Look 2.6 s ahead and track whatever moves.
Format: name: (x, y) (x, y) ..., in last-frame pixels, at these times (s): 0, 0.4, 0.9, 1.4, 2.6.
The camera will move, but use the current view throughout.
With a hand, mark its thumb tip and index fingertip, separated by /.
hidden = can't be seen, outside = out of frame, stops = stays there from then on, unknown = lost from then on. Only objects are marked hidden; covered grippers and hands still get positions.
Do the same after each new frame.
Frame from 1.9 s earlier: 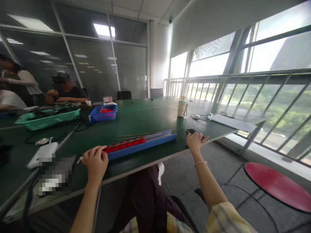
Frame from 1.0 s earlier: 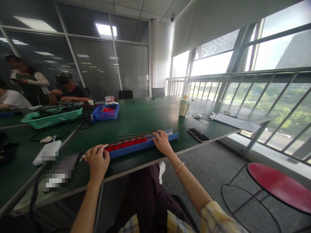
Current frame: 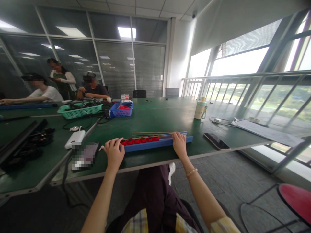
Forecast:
right hand: (174, 136)/(171, 136) (181, 135)/(176, 135) (178, 135)/(174, 135) (170, 129)/(168, 129) (172, 133)/(170, 133)

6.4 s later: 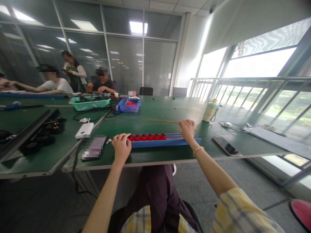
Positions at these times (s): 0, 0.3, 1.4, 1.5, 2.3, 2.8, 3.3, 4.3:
thin brass strip: (158, 120) (155, 125) (157, 131) (157, 131) (157, 131) (157, 134) (156, 135) (153, 135)
thin brass strip: (159, 120) (156, 123) (158, 129) (157, 129) (158, 128) (162, 122) (159, 124) (153, 125)
right hand: (179, 123)/(178, 125) (178, 131)/(177, 132) (179, 134)/(177, 136) (179, 134)/(177, 136) (178, 134)/(176, 135) (182, 132)/(179, 134) (183, 132)/(180, 133) (177, 131)/(175, 133)

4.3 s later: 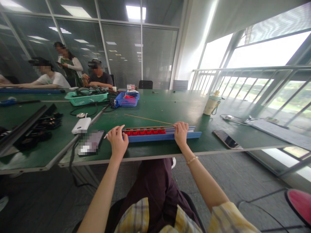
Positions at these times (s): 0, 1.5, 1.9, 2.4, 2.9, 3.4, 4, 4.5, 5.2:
thin brass strip: (150, 119) (151, 118) (152, 119) (150, 121) (150, 126) stops
right hand: (176, 125)/(173, 127) (175, 124)/(173, 127) (175, 125)/(173, 127) (177, 126)/(174, 129) (175, 127)/(173, 129) (176, 127)/(173, 128) (176, 127)/(172, 128) (175, 127)/(173, 124) (185, 126)/(181, 127)

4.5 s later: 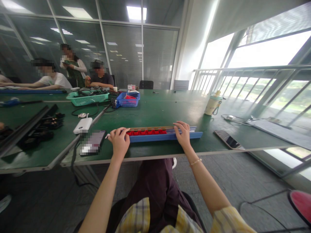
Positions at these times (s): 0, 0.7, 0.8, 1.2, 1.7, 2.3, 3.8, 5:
left hand: (126, 134)/(130, 130) (122, 133)/(123, 128) (122, 134)/(124, 129) stops
right hand: (176, 127)/(173, 124) (186, 126)/(182, 127) (185, 126)/(182, 126) (184, 126)/(182, 125) (185, 127)/(182, 125) (185, 127)/(182, 125) (184, 127)/(180, 126) (182, 126)/(177, 125)

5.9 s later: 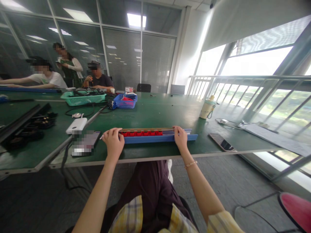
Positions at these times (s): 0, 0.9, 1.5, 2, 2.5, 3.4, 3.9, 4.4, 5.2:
thin brass strip: (148, 129) (148, 127) (151, 128) stops

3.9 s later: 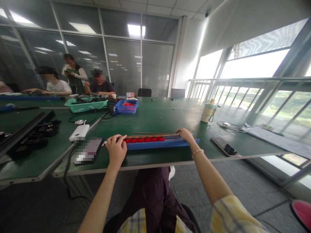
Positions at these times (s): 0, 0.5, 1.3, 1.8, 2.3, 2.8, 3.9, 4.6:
right hand: (181, 134)/(176, 133) (177, 129)/(174, 132) (177, 130)/(178, 135) (178, 129)/(178, 130) (177, 130)/(176, 132) (181, 127)/(179, 129) (181, 130)/(179, 128) (181, 133)/(178, 135)

